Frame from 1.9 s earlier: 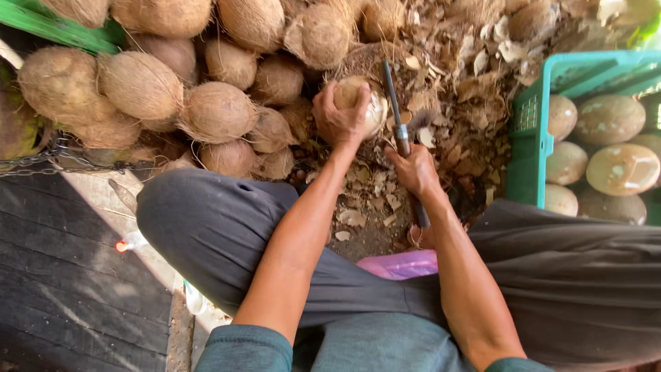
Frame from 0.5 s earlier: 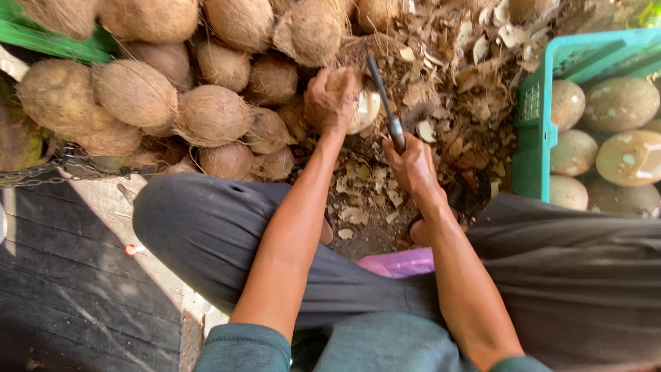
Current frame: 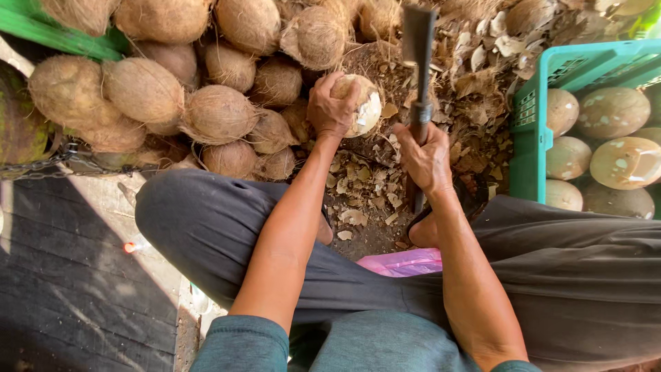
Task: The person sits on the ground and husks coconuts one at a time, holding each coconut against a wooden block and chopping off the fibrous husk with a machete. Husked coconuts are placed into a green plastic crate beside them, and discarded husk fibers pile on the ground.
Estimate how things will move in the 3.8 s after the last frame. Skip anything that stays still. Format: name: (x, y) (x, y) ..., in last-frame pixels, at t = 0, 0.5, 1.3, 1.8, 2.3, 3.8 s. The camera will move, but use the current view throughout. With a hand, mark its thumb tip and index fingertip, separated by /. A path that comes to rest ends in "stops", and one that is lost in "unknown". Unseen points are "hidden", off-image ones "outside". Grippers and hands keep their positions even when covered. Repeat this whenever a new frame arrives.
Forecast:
pale partly shelled coconut: (352, 105) (351, 108) (349, 109) (346, 105) (340, 98) (351, 104)
wooden-handled machete: (420, 112) (417, 119) (397, 137) (402, 137) (438, 113) (439, 106)
left hand: (358, 83)/(344, 79) (361, 86)/(334, 73) (348, 72)/(323, 77) (354, 76)/(325, 77) (329, 70)/(313, 73) (339, 66)/(337, 82)
right hand: (399, 133)/(406, 148) (398, 142)/(409, 154) (385, 151)/(397, 165) (386, 154)/(395, 168) (428, 131)/(433, 137) (413, 127)/(418, 131)

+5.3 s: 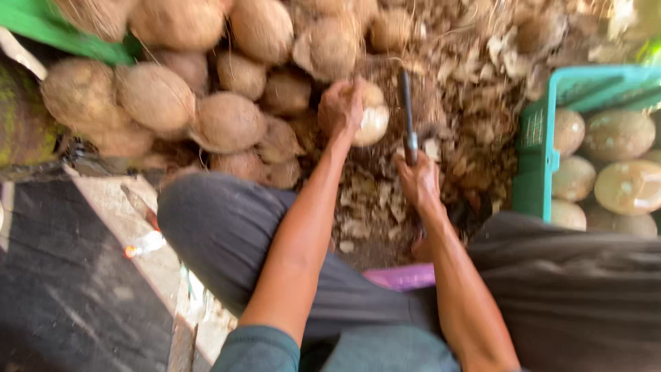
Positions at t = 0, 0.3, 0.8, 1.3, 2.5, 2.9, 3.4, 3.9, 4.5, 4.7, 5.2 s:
pale partly shelled coconut: (360, 114) (360, 133) (354, 127) (354, 129) (360, 129) (356, 127) (355, 133) (365, 134) stops
wooden-handled machete: (411, 141) (426, 144) (418, 147) (412, 147) (419, 149) (412, 142) (407, 148) (402, 161) (404, 159) (420, 153) (405, 159)
left hand: (357, 84)/(353, 99) (360, 101)/(349, 101) (357, 96)/(345, 100) (356, 95)/(342, 100) (366, 104)/(342, 106) (364, 111)/(339, 105) (359, 115)/(335, 107) (361, 103)/(344, 105) (369, 110)/(349, 105) (374, 116)/(355, 106) (366, 116)/(349, 107)
right hand: (394, 157)/(400, 167) (405, 153)/(418, 170) (393, 162)/(402, 178) (394, 162)/(402, 177) (398, 163)/(408, 181) (400, 168)/(409, 181) (392, 170)/(400, 181) (394, 170)/(404, 185) (392, 177)/(399, 188) (401, 173)/(409, 184) (393, 185)/(403, 196)

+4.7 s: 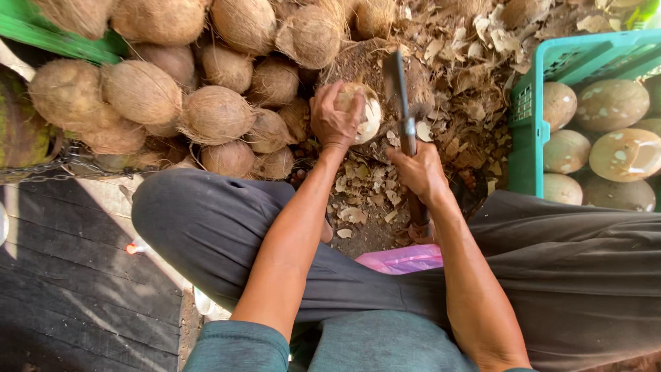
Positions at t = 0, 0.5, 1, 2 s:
wooden-handled machete: (408, 127) (394, 135) (390, 145) (386, 140)
right hand: (389, 149)/(398, 159) (384, 163)/(395, 173) (383, 163)/(391, 173) (374, 161)/(380, 168)

